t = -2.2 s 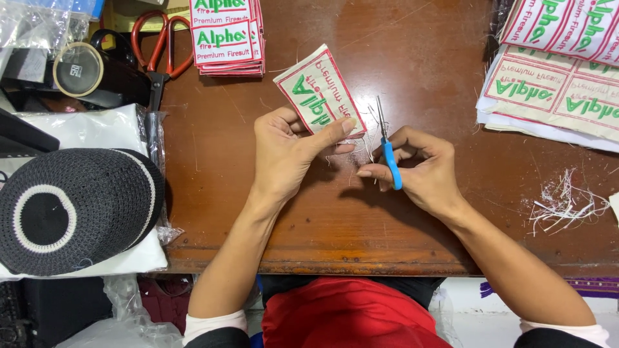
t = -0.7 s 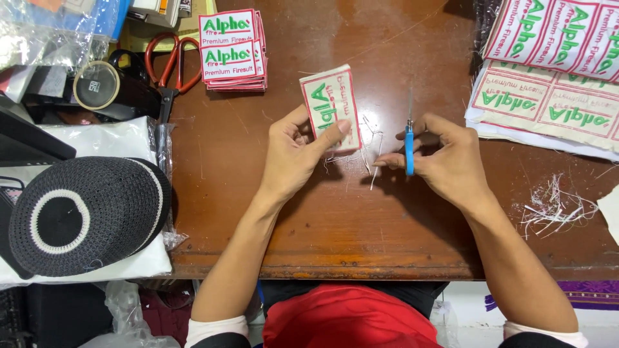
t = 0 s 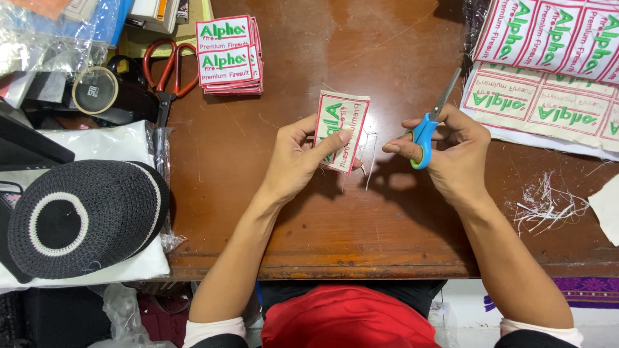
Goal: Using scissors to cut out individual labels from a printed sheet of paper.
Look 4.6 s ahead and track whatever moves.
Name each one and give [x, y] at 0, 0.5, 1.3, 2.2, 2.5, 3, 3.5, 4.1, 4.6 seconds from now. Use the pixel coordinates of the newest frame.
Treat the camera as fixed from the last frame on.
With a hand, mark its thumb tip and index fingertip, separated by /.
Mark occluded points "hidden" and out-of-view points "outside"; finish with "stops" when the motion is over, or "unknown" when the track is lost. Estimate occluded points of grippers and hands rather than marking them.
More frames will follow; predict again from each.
embroidered Alpha label: [340, 131] [351, 157] [348, 136] [312, 118] [315, 121] [319, 124] stops
blue-handled scissors: [430, 123] [418, 129] [426, 124] [369, 165] stops
left hand: [363, 137]/[360, 130] [360, 171]/[362, 166] [380, 148]/[372, 136] [350, 127]/[333, 110] [352, 130]/[334, 112] [356, 137]/[337, 115] stops
right hand: [388, 145]/[407, 125] [382, 150]/[403, 127] [386, 138]/[406, 122] [350, 191]/[363, 168] [352, 191]/[363, 166] [353, 187]/[364, 163] [353, 187]/[362, 163] [350, 191]/[361, 166] [348, 190]/[359, 167]

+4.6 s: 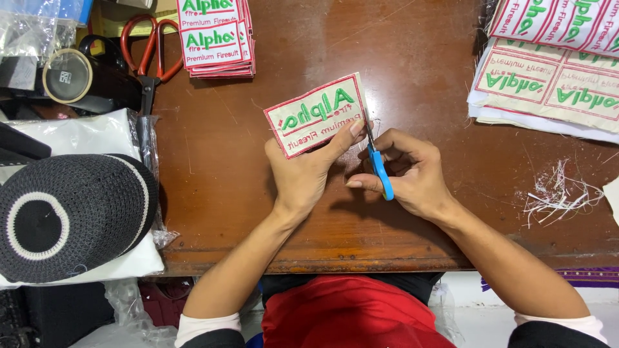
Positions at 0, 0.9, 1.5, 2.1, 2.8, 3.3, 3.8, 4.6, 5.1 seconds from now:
left hand: [356, 129]/[335, 103] [355, 131]/[332, 103] [357, 128]/[335, 103] [358, 127]/[332, 102] [362, 129]/[338, 107] [363, 128]/[341, 106] [363, 127]/[343, 107] [364, 128]/[344, 106] [361, 116]/[345, 113]

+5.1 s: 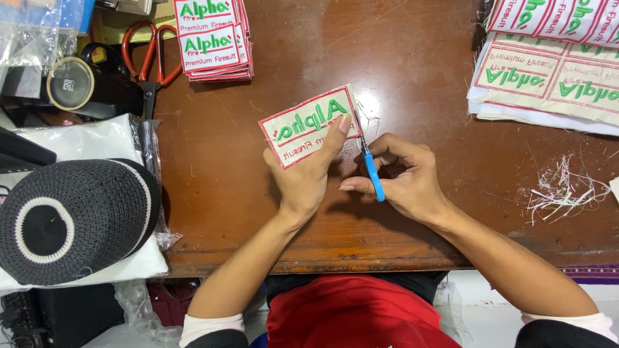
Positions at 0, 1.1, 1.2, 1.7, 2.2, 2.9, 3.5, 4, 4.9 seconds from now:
embroidered Alpha label: [310, 127] [317, 132] [317, 132] [316, 132] [319, 133] [314, 139] [317, 141] [317, 143] [321, 146]
left hand: [356, 116]/[340, 113] [361, 124]/[346, 118] [360, 123]/[347, 119] [362, 125]/[345, 120] [365, 128]/[354, 132] [358, 127]/[344, 130] [365, 129]/[353, 141] [364, 126]/[354, 144] [342, 137]/[339, 122]

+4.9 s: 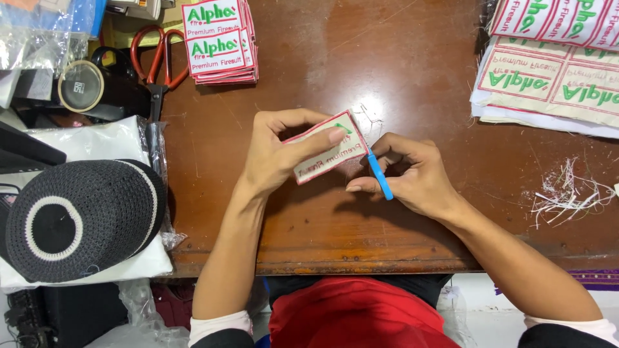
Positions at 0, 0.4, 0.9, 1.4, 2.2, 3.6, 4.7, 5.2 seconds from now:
embroidered Alpha label: [324, 147] [322, 148] [321, 152] [322, 152] [323, 154] [326, 157] [328, 161] [327, 162]

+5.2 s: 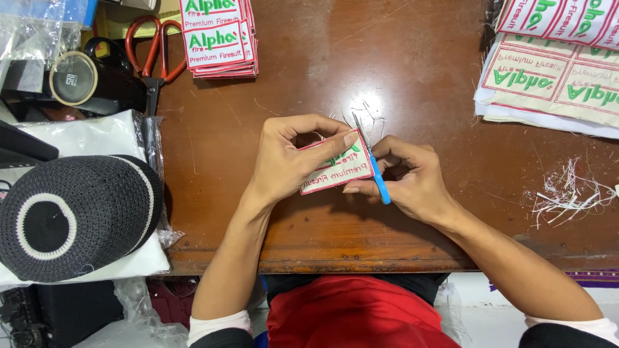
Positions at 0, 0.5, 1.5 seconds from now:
embroidered Alpha label: [331, 160] [320, 152] [302, 176]
blue-handled scissors: [372, 160] [382, 148] [379, 179]
left hand: [354, 138]/[353, 131] [341, 130]/[341, 124] [325, 163]/[330, 159]
right hand: [347, 191]/[365, 167] [361, 178]/[373, 157] [375, 216]/[381, 186]

